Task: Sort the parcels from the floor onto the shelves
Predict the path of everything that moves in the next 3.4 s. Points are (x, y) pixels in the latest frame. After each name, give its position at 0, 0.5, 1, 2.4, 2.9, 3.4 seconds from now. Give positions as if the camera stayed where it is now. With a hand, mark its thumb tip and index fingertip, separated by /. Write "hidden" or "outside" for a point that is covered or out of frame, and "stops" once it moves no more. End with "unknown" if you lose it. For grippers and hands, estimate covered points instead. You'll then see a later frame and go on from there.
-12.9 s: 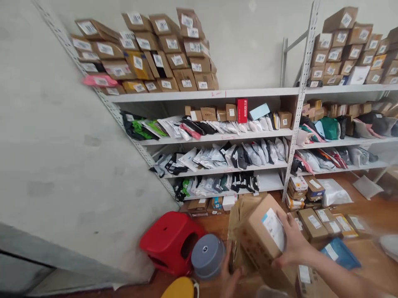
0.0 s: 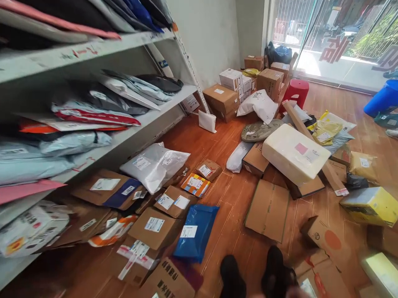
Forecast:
flat green box with brown underside: (268, 209) (266, 210) (261, 215) (249, 201) (236, 204) (232, 202)

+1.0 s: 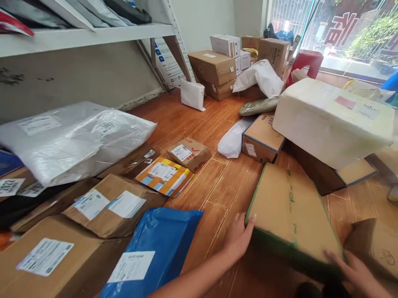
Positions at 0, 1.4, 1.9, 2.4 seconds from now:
flat green box with brown underside: (292, 217) (271, 184) (233, 202) (227, 200)
left hand: (253, 214)/(250, 218) (249, 220)/(219, 181) (190, 200)/(178, 195) (211, 201)/(205, 192)

